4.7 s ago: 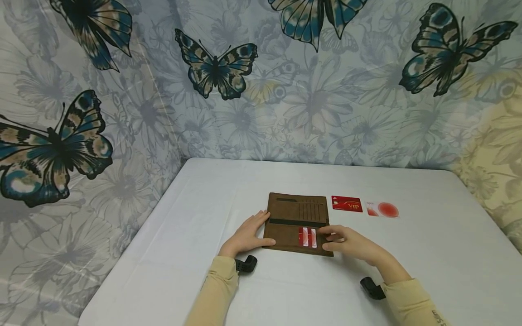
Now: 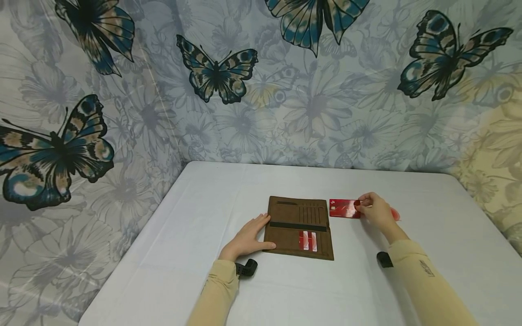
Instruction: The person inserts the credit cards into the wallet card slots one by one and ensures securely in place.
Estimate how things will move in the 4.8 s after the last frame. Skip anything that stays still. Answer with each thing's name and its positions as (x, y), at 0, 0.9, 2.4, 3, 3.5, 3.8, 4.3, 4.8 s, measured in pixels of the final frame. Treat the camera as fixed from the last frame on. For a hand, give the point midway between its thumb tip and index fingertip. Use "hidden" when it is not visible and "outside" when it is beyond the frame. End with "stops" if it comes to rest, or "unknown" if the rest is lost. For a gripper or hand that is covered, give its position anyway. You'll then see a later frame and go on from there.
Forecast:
dark red VIP card: (346, 209) (334, 220) (334, 240) (334, 244) (332, 244) (329, 243) (327, 243) (325, 242)
right hand: (367, 204) (356, 216) (353, 236) (353, 240) (350, 240) (346, 240) (341, 239) (337, 239)

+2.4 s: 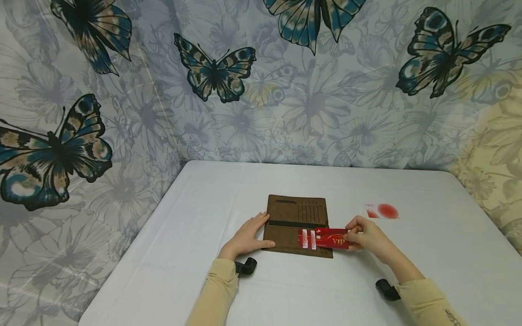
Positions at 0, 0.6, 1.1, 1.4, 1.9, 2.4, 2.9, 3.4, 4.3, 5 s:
right hand: (352, 234) (352, 238) (349, 238) (345, 238) (340, 237) (336, 237) (336, 237) (339, 238) (340, 247) (338, 246)

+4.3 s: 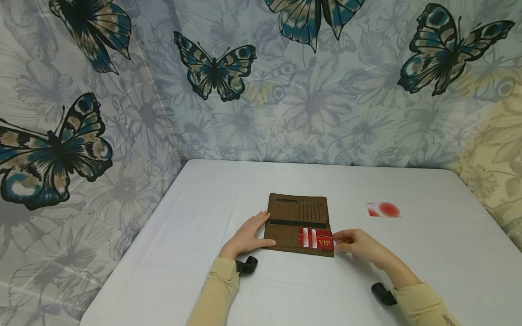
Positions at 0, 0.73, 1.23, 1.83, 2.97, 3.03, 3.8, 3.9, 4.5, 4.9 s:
right hand: (341, 245) (339, 245) (338, 246) (335, 245) (332, 248) stops

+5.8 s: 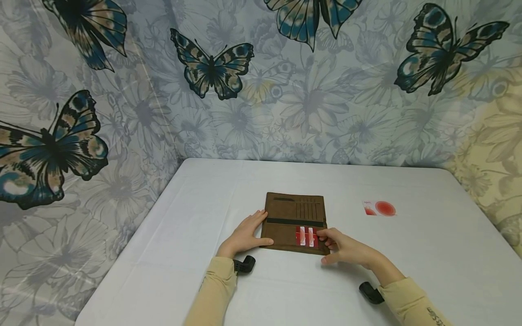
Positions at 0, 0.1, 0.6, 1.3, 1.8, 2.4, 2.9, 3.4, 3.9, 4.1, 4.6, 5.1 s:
right hand: (326, 248) (325, 248) (326, 245) (372, 209) (395, 197) (399, 200) (395, 204) (395, 208) (396, 210) (396, 210) (399, 208) (407, 208)

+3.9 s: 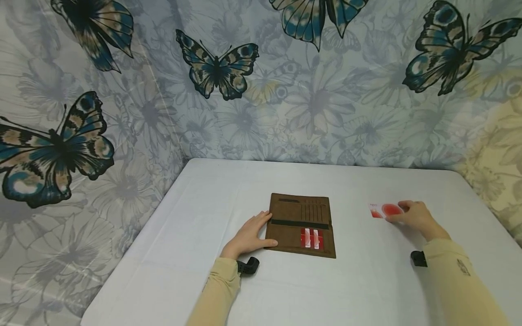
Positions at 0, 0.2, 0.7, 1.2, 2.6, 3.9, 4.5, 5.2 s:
white card with red circle: (387, 211) (386, 211) (388, 210) (390, 212) (342, 226) (340, 238) (340, 242) (338, 243)
right hand: (403, 213) (403, 213) (407, 211) (414, 211) (366, 222) (363, 234) (361, 239) (358, 241)

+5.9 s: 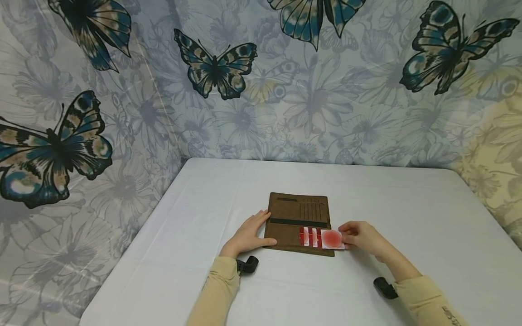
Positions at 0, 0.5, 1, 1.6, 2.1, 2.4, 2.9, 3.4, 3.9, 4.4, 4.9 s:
right hand: (347, 237) (345, 237) (346, 237) (350, 244) (349, 246) (348, 247) (347, 246) (347, 246) (347, 246) (344, 246) (342, 247)

